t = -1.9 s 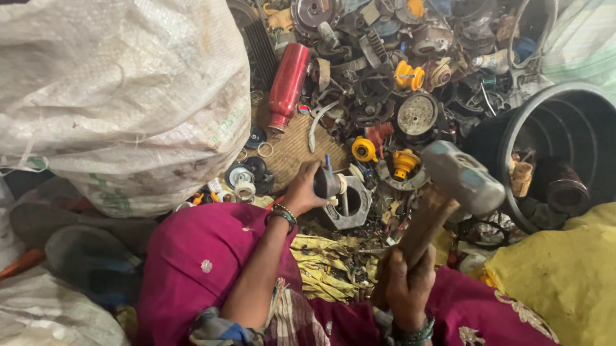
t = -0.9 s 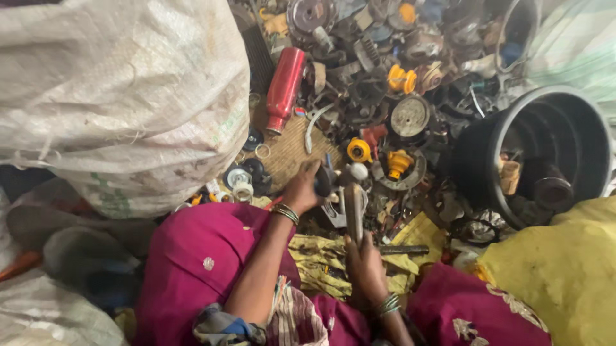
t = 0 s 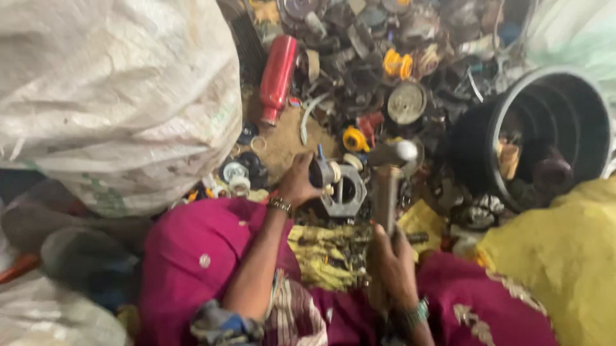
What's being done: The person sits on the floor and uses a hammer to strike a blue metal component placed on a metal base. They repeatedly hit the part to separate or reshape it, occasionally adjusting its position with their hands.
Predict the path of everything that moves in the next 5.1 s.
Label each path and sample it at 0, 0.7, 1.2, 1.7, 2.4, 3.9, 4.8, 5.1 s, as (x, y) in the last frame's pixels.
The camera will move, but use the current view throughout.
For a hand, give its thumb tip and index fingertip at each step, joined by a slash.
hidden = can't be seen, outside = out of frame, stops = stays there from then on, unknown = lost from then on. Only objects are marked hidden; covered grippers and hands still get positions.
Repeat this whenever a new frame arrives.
wooden-handled hammer: (387, 197) (383, 210) (523, 205) (395, 201) (373, 211) (368, 226) (371, 225) (378, 213)
left hand: (326, 194)/(316, 155) (329, 189)/(312, 149) (327, 195)/(308, 155) (327, 194)/(311, 150) (327, 193)/(311, 147) (324, 174)/(305, 173) (321, 172)/(316, 152) (321, 169)/(312, 152)
right hand: (379, 232)/(374, 229) (371, 225)/(369, 234) (475, 234)/(473, 219) (389, 231)/(382, 227) (366, 235)/(369, 233) (353, 239)/(353, 238) (363, 230)/(362, 237) (361, 235)/(365, 234)

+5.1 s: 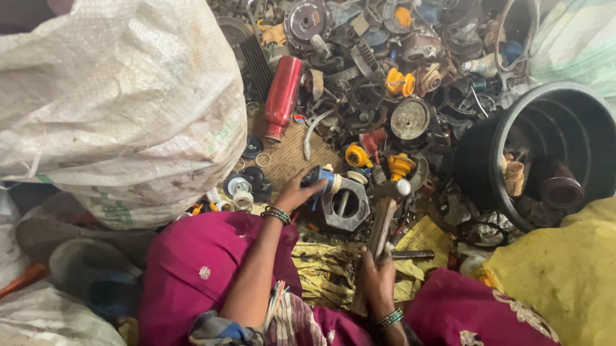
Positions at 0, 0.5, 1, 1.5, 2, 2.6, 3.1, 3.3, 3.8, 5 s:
wooden-handled hammer: (381, 229) (357, 219) (358, 222) (359, 223) (360, 223) (379, 217) (373, 215) (374, 223) (537, 239) (364, 239)
blue metal gas regulator: (322, 180) (325, 181) (324, 183) (324, 182) (324, 183) (328, 183) (328, 182) (325, 181) (329, 185) (311, 175)
left hand: (325, 184)/(316, 167) (330, 190)/(323, 168) (326, 202)/(317, 162) (329, 195)/(318, 170) (330, 196)/(318, 172) (331, 195)/(324, 172) (330, 194)/(322, 171) (327, 192)/(319, 171) (330, 200)/(319, 174) (316, 182)/(304, 168)
right hand: (365, 251)/(368, 250) (348, 244)/(351, 241) (348, 249)/(356, 239) (350, 251)/(357, 241) (350, 251)/(358, 241) (360, 251)/(366, 240) (364, 243)/(362, 250) (363, 249)/(368, 248) (472, 256)/(479, 243) (356, 254)/(354, 265)

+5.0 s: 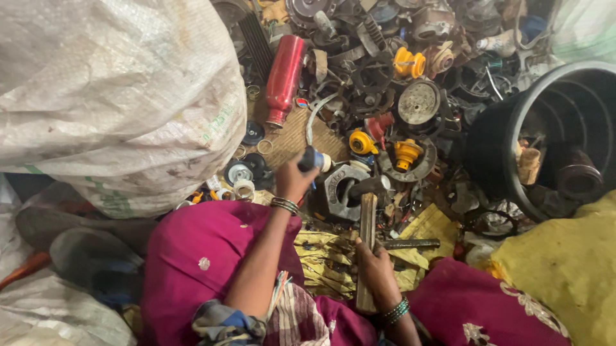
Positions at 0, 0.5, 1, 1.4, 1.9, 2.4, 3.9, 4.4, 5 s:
wooden-handled hammer: (368, 227) (368, 226) (367, 224) (511, 212) (376, 222) (476, 211) (367, 232) (396, 236) (382, 238)
blue metal gas regulator: (314, 161) (315, 176) (318, 184) (323, 185) (324, 182) (325, 186) (314, 180) (325, 180) (335, 187)
left hand: (319, 169)/(307, 154) (317, 176)/(301, 164) (321, 191)/(309, 187) (329, 194)/(312, 191) (330, 193)/(319, 184) (330, 199)/(317, 190) (318, 185)/(306, 173) (329, 181)/(321, 163) (324, 195)/(345, 186)
right hand: (359, 241)/(357, 253) (355, 237)/(353, 242) (352, 244)/(355, 245) (453, 262)/(444, 249) (374, 249)/(373, 249) (429, 240)/(433, 230) (367, 250)/(358, 259) (395, 240)/(382, 256) (392, 242)/(392, 239)

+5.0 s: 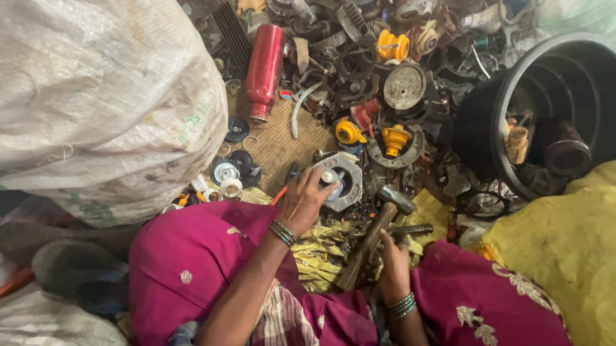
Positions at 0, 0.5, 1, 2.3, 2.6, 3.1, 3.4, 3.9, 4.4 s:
wooden-handled hammer: (376, 231) (362, 232) stops
blue metal gas regulator: (325, 183) (319, 165) (332, 166) (329, 160) (325, 162) (303, 152) (306, 150) (307, 156) (352, 191)
left hand: (316, 191)/(336, 181) (316, 160)/(309, 146) (330, 161)/(321, 143) (322, 180)/(336, 164) (316, 161)/(311, 147) (282, 150)/(292, 147) (285, 147)/(291, 144) (290, 147)/(293, 147) (353, 168)/(355, 164)
right hand: (387, 234)/(387, 230) (367, 204)/(368, 194) (350, 180)/(347, 173) (385, 207)/(383, 189) (377, 208)/(380, 193) (343, 210)/(344, 190) (339, 190)/(354, 180) (325, 125)/(333, 105) (384, 179)/(366, 179)

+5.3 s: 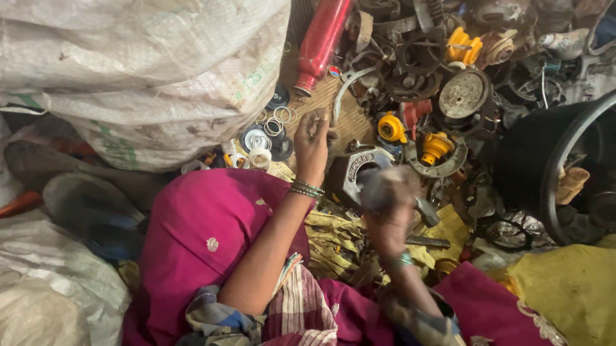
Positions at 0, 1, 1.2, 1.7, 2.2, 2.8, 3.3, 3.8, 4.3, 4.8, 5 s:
blue metal gas regulator: (382, 189) (362, 194) (395, 184) (405, 189) (412, 194) (392, 194) (364, 195) (380, 198) (375, 193) (351, 167) (344, 164)
left hand: (324, 117)/(327, 116) (338, 128)/(337, 127) (347, 148)/(345, 146) (345, 175)/(348, 173) (362, 192)/(358, 183) (344, 135)/(339, 132) (354, 142)/(349, 141) (372, 203)/(385, 174) (374, 188)/(373, 175) (347, 155)/(338, 162) (339, 152)/(331, 156)
right hand: (362, 194)/(391, 171) (350, 206)/(372, 180) (379, 191)/(411, 180) (432, 189)/(406, 178) (445, 190)/(423, 174) (364, 198)/(404, 183) (346, 208)/(376, 178) (409, 182)/(380, 180) (411, 183)/(370, 192) (411, 211)/(412, 202) (398, 234)/(392, 231)

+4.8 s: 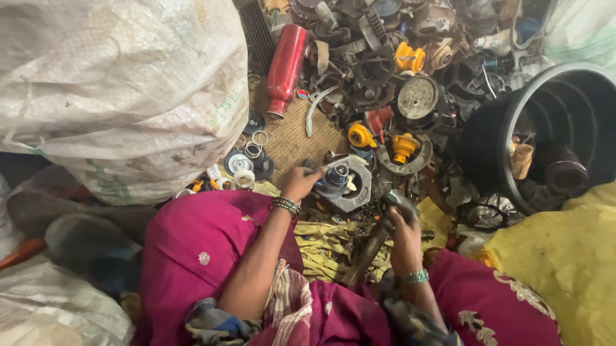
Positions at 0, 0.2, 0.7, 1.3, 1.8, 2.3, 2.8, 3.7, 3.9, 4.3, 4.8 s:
wooden-handled hammer: (379, 234) (379, 234) (393, 238) (406, 215) (360, 216) (370, 207) (374, 216) (347, 202) (336, 216) (374, 186) (342, 208)
blue metal gas regulator: (333, 180) (326, 177) (322, 176) (315, 174) (315, 173) (318, 174) (314, 176) (325, 175) (319, 169) (326, 170) (317, 167)
left hand: (327, 169)/(320, 177) (319, 167)/(313, 172) (306, 159)/(308, 157) (302, 158)/(303, 161) (304, 155)/(305, 165) (304, 158)/(304, 158) (303, 156)/(300, 155) (322, 165)/(310, 173) (319, 162)/(309, 169) (323, 162)/(311, 175) (317, 160)/(310, 166)
right hand: (395, 211)/(395, 202) (389, 236)/(384, 235) (392, 215)/(377, 221) (373, 229)/(384, 216) (341, 231)/(356, 215) (354, 225)/(369, 211) (355, 232)/(367, 220) (368, 241)/(394, 222) (348, 237)/(367, 216) (408, 229)/(423, 208) (355, 228)/(366, 216)

